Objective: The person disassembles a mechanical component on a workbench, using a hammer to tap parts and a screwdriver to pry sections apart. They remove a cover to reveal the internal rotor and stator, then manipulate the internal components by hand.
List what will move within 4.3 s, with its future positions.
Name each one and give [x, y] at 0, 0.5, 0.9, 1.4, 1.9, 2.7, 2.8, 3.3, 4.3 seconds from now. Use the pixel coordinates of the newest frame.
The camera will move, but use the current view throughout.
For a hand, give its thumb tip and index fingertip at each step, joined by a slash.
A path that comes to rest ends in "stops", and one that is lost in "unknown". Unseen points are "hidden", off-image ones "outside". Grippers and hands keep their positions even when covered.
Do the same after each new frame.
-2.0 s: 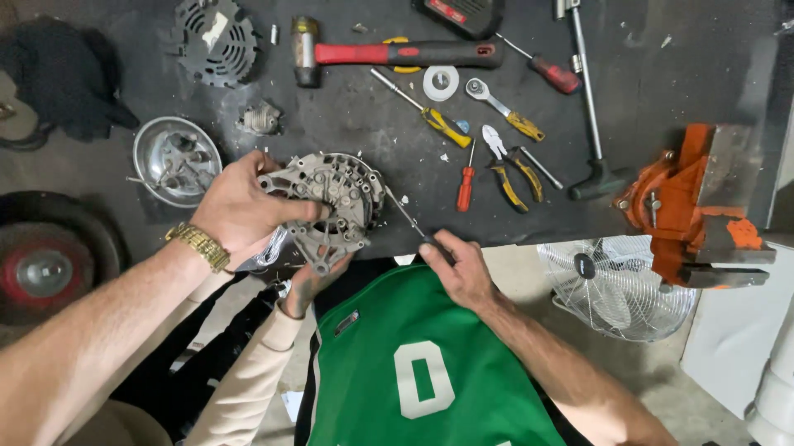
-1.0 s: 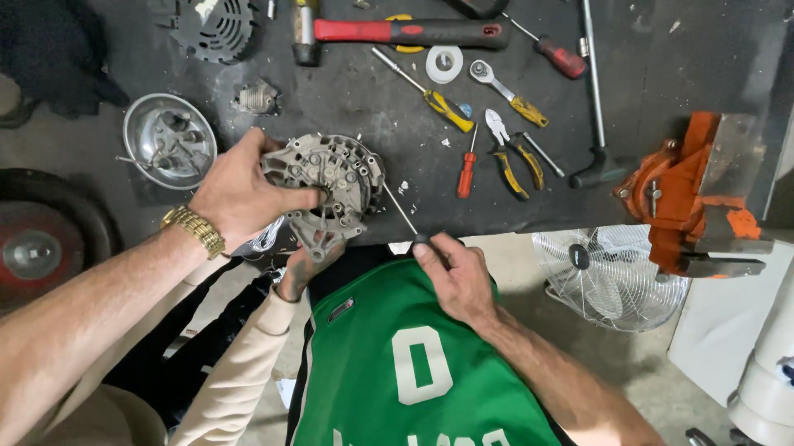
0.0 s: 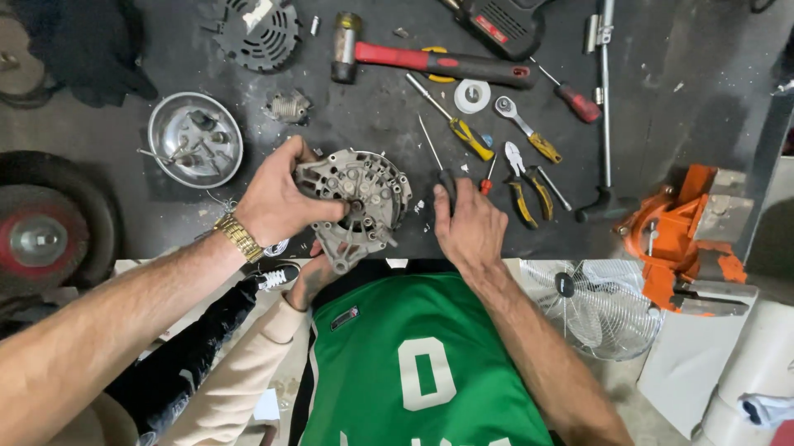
dark-handled flat screwdriver: [440, 170] [435, 166] [393, 131] stops
slotted aluminium alternator housing cover: [352, 203] [351, 204] [351, 203] [350, 202] [350, 203] [347, 203] [349, 201] [348, 192] [220, 144]
left hand: [344, 210]/[314, 172] [343, 208]/[308, 171] [342, 212]/[309, 173] [350, 211]/[310, 172] [348, 211]/[308, 174] [348, 207]/[307, 172] [348, 209]/[307, 173] [325, 203]/[285, 148] [178, 139]/[191, 132]
right hand: [438, 188]/[452, 186] [436, 187]/[451, 185] [417, 202]/[431, 160] [397, 227]/[373, 160] [397, 216]/[377, 167] [396, 210]/[394, 181] [395, 211]/[392, 182] [446, 230]/[446, 136] [423, 236]/[419, 210]

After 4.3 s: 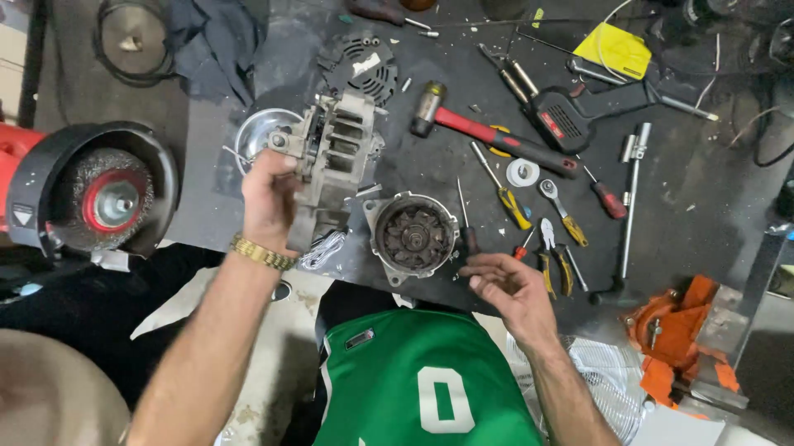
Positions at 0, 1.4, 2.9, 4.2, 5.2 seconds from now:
slotted aluminium alternator housing cover: [330, 161] [253, 244] [281, 276] [266, 36] [290, 32]
left hand: [301, 150]/[308, 146] [351, 230]/[350, 258] [371, 245]/[421, 275] [275, 15]/[250, 62] [283, 8]/[255, 29]
right hand: [469, 279]/[467, 256] [439, 271]/[435, 240] [444, 278]/[448, 285] [469, 275]/[472, 252] [441, 273]/[457, 228]

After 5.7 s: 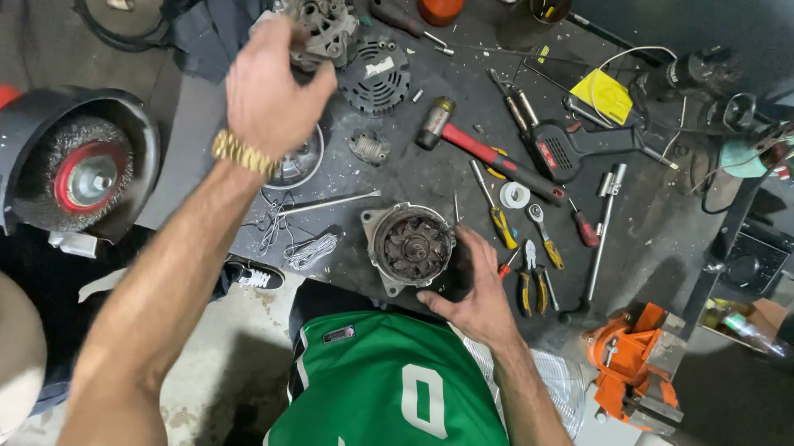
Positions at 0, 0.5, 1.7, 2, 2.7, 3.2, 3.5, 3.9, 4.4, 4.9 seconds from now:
alternator rotor with front housing: [412, 245] [411, 247] [411, 242] [413, 243] [413, 243] [411, 242] [412, 245] [426, 226] [441, 223] [443, 222]
left hand: [328, 74]/[309, 50] [412, 308]/[374, 213] [407, 290]/[378, 215] [404, 290]/[376, 218] [406, 287]/[373, 220] [406, 288]/[372, 220] [414, 288]/[374, 212] [428, 276]/[394, 198] [434, 274]/[408, 196] [435, 271]/[409, 196]
right hand: [421, 300]/[456, 232] [417, 300]/[451, 223] [408, 276]/[444, 239] [465, 270]/[463, 220] [494, 239]/[488, 206] [412, 272]/[412, 236] [407, 268]/[409, 239] [450, 231]/[431, 206] [461, 242]/[451, 191] [452, 236]/[462, 196]

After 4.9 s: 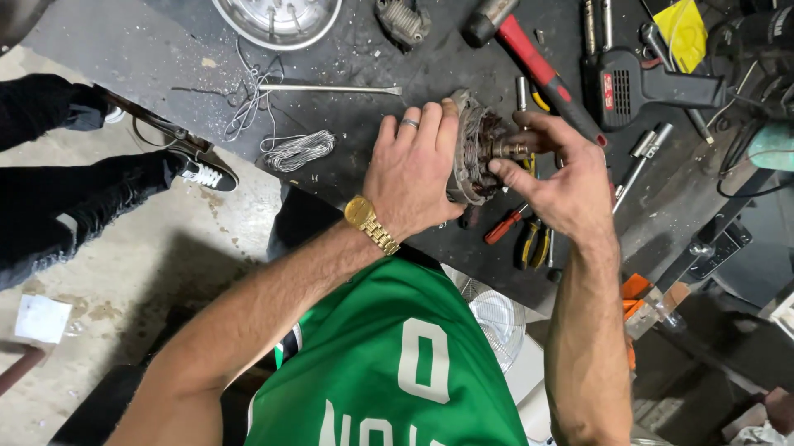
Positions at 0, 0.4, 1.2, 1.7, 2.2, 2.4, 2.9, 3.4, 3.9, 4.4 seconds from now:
left hand: [450, 207]/[451, 104] [473, 207]/[448, 104] [448, 209]/[451, 105] stops
right hand: [492, 168]/[517, 118] [523, 168]/[537, 125] [501, 171]/[502, 137] [500, 173]/[504, 138] [497, 170]/[508, 140] [502, 171]/[506, 143] [509, 164]/[516, 139] [511, 167]/[517, 150] [531, 128]/[523, 127] [510, 177]/[505, 138]

